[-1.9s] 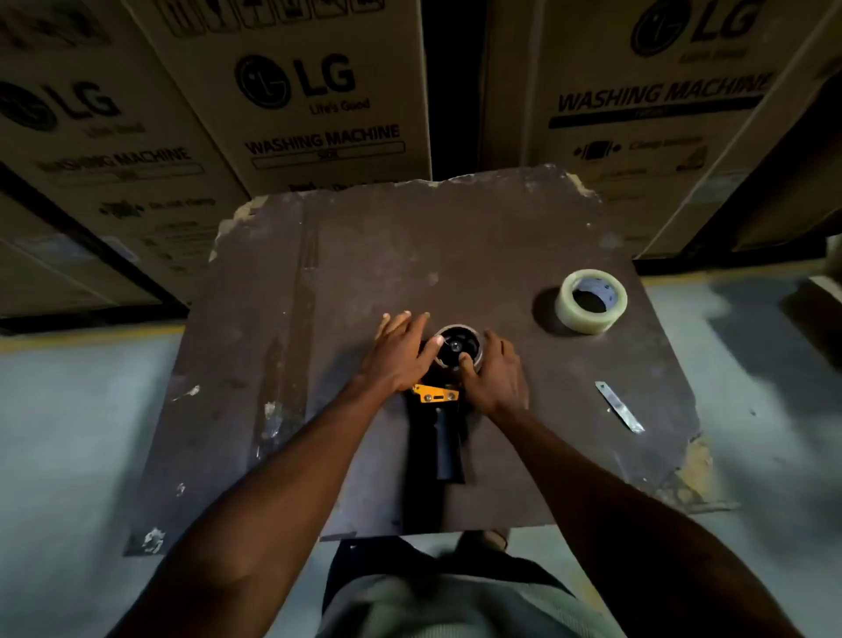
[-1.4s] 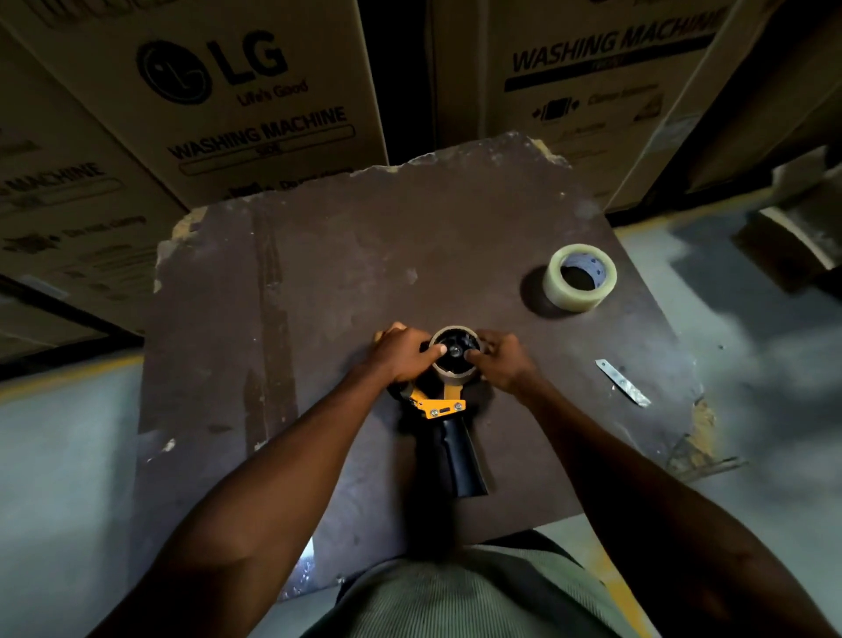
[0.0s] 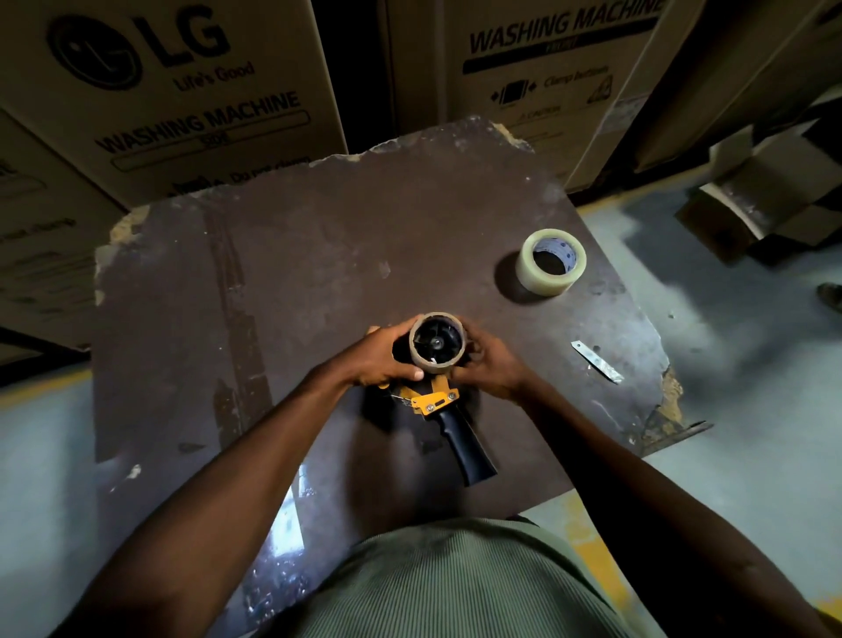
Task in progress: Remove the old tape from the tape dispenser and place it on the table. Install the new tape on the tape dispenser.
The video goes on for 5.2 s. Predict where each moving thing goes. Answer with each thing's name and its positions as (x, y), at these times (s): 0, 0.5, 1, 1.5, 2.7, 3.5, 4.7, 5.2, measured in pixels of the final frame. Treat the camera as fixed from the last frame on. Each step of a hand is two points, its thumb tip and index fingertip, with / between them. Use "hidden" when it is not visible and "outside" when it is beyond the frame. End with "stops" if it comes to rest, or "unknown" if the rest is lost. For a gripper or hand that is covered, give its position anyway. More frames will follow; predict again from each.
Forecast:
orange and black tape dispenser: (434, 397) (434, 397) (434, 397) (434, 397) (444, 406) (431, 408) (468, 308) (464, 294)
empty cardboard tape core: (437, 341) (437, 337) (440, 337) (444, 330) (618, 406) stops
left hand: (425, 379)/(427, 321) (428, 368)/(428, 314) (433, 362)/(430, 310) (437, 357)/(430, 299) (452, 382)/(440, 354) (378, 426)/(369, 400) (422, 306)/(403, 309) (412, 313)/(402, 303)
right hand: (456, 378)/(448, 326) (445, 372)/(447, 321) (446, 368)/(445, 313) (454, 367)/(453, 311) (585, 424)/(655, 374) (429, 436)/(428, 445) (455, 364)/(472, 375) (448, 349)/(460, 358)

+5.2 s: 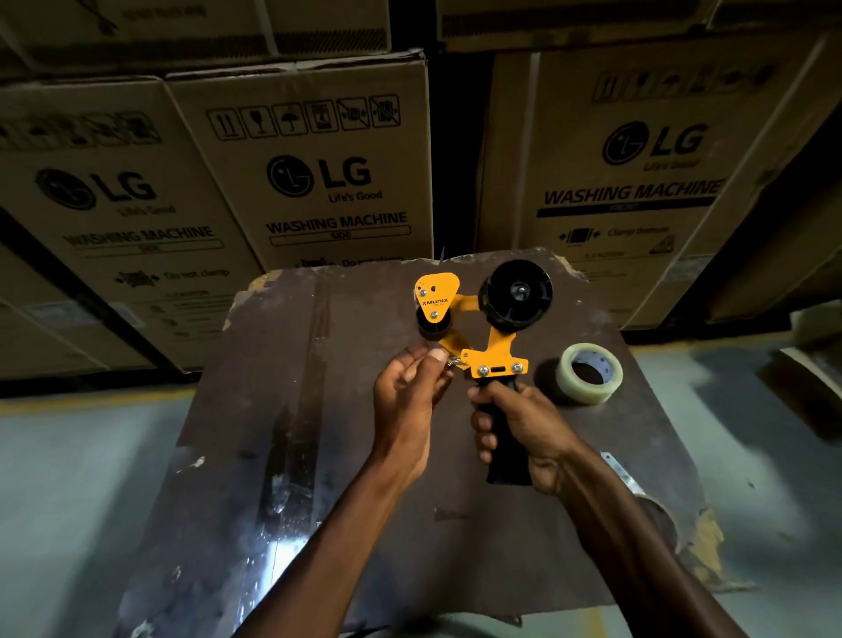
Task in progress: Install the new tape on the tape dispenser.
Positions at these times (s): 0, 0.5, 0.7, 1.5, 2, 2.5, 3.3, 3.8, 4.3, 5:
orange and black tape dispenser: (489, 358) (484, 377) (469, 429) (463, 471) stops
full roll of clear tape: (589, 372) (589, 372) (589, 372) (589, 372) (589, 372) (588, 367) (590, 372) (516, 404) (536, 384) (548, 377)
left hand: (444, 354)/(441, 352) (423, 381)/(418, 370) (411, 401)/(408, 390) (415, 425)/(416, 411) (515, 413)/(516, 390) (566, 377)/(554, 362) (583, 370)/(572, 346) (522, 395)/(504, 343) (551, 377)/(522, 316) (562, 355)/(541, 319)
right hand: (469, 395)/(475, 401) (465, 416)/(467, 422) (456, 466)/(459, 476) (466, 497)/(492, 528) (582, 420)/(621, 406) (579, 376)/(614, 343) (587, 373)/(612, 345) (531, 389)/(516, 379) (553, 375)/(535, 349) (561, 354)/(547, 331)

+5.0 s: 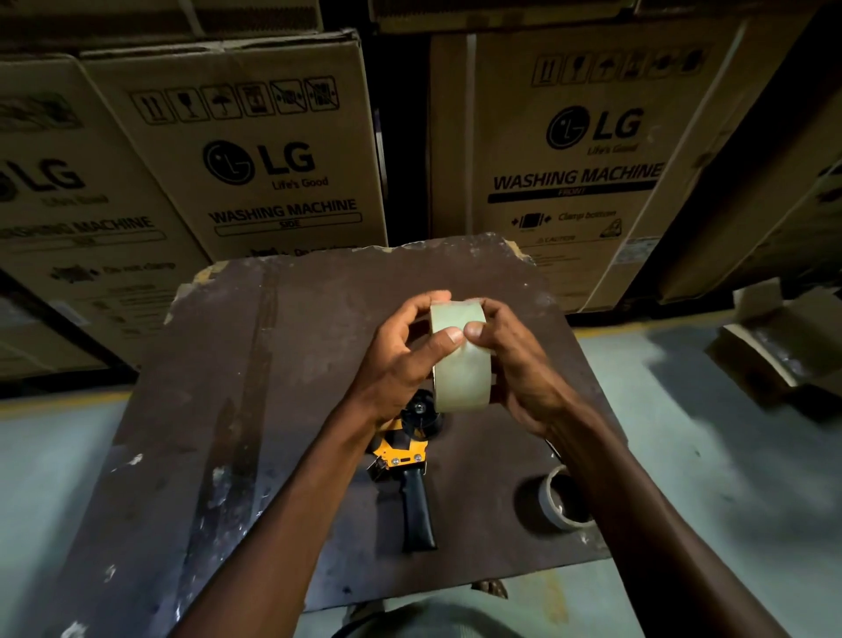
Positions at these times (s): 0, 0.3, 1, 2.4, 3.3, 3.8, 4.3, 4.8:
full roll of clear tape: (460, 355) (459, 361) (489, 376) (465, 392) (415, 400) (411, 401) (418, 402) (418, 402)
left hand: (459, 331)/(451, 298) (453, 315)/(454, 307) (463, 330)/(461, 329) (392, 361)/(393, 371) (372, 392)/(373, 384) (392, 406)/(390, 382) (390, 405)/(393, 383) (392, 407)/(396, 390)
right hand: (463, 331)/(458, 310) (462, 344)/(452, 307) (487, 360)/(455, 322) (467, 406)/(435, 352) (411, 437)/(408, 362) (408, 437)/(407, 362) (437, 400)/(434, 401) (436, 401)/(430, 395)

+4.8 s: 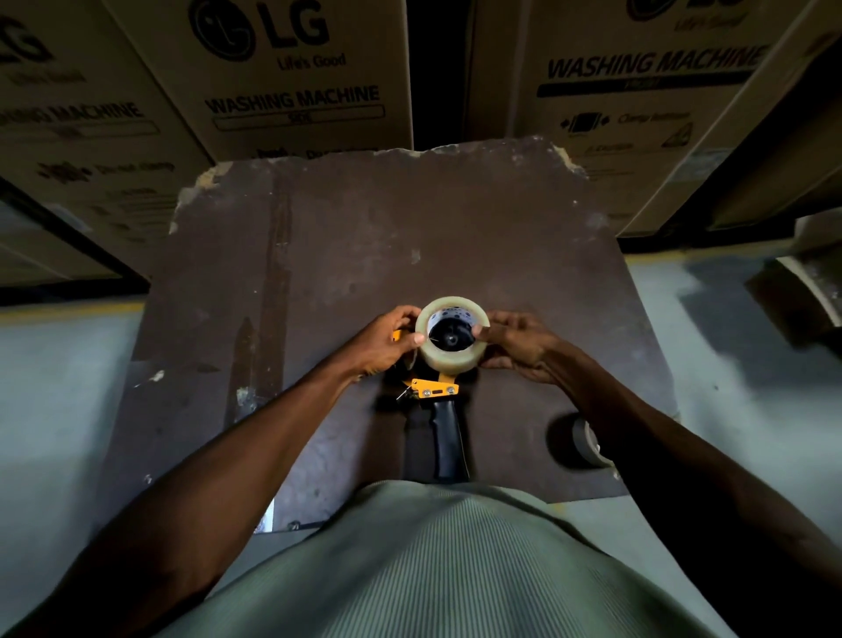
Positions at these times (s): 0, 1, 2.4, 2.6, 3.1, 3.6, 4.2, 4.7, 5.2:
left hand: (425, 338)/(430, 319) (428, 338)/(429, 321) (430, 343)/(434, 307) (430, 345)/(431, 309) (421, 369)/(416, 356) (415, 363)/(413, 357) (414, 371)/(410, 364) (415, 374)/(413, 357) (416, 369)/(414, 370)
right hand: (472, 333)/(466, 326) (476, 325)/(467, 323) (480, 342)/(472, 334) (479, 341)/(472, 334) (479, 341)/(473, 337) (478, 338)/(478, 340) (479, 371)/(479, 367) (448, 401)/(448, 408) (447, 417)/(464, 445)

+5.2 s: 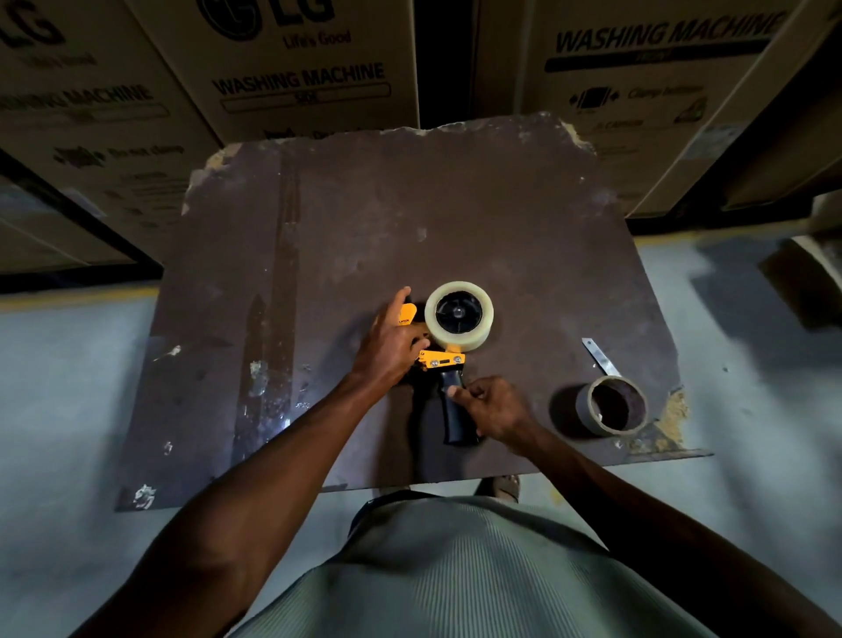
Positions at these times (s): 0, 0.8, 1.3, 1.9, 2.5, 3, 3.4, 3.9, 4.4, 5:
full roll of clear tape: (459, 314) (442, 311) (437, 314) (439, 317) stops
left hand: (423, 342)/(420, 344) (400, 363)/(392, 369) (395, 370)/(391, 375) (364, 379)/(361, 380) (354, 337)/(354, 336) (367, 327)/(370, 329) (372, 325)/(373, 325) (388, 338)/(372, 325) (386, 337)/(385, 334) (385, 337)/(383, 336)
right hand: (452, 388)/(468, 413) (456, 378)/(464, 405) (438, 394)/(444, 400) (440, 391)/(443, 399) (442, 394)/(447, 400) (444, 389)/(448, 400) (444, 390)/(447, 402) (444, 394)/(447, 403) (429, 377)/(443, 351) (405, 379)/(417, 379)

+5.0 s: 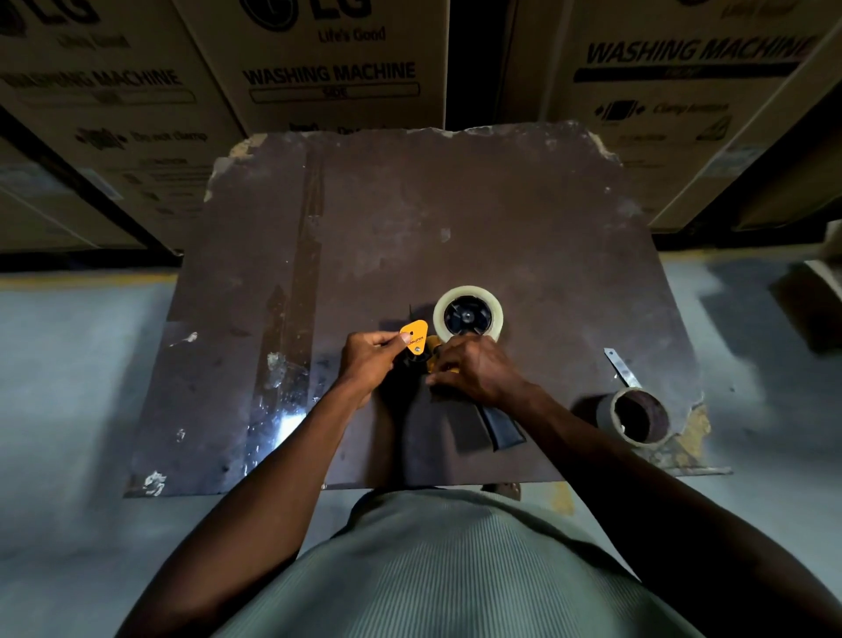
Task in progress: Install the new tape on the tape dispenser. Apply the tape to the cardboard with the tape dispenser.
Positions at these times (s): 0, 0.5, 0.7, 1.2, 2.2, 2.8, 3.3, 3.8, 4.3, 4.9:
orange and black tape dispenser: (458, 367) (457, 368) (461, 366) (463, 369) (494, 444) (468, 441) (473, 443) (475, 437) (483, 465) (504, 499)
full roll of clear tape: (468, 317) (467, 318) (467, 320) (468, 321) (511, 389) (477, 414) (483, 419) (482, 410) (492, 439) (514, 476)
left hand: (408, 335)/(405, 334) (408, 336)/(407, 335) (409, 336)/(409, 334) (406, 334)/(405, 336) (420, 398)/(416, 398) (425, 383)/(430, 380) (422, 407)/(441, 378) (441, 469)/(449, 389) (437, 477)/(449, 379) (455, 475)/(466, 405)
right hand: (429, 379)/(440, 379) (473, 346)/(481, 346) (481, 381)/(503, 407) (467, 402)/(468, 407) (508, 477)/(523, 487) (480, 486)/(504, 485) (473, 493)/(491, 485) (468, 480)/(477, 479) (489, 512)/(493, 502) (510, 552)/(514, 535)

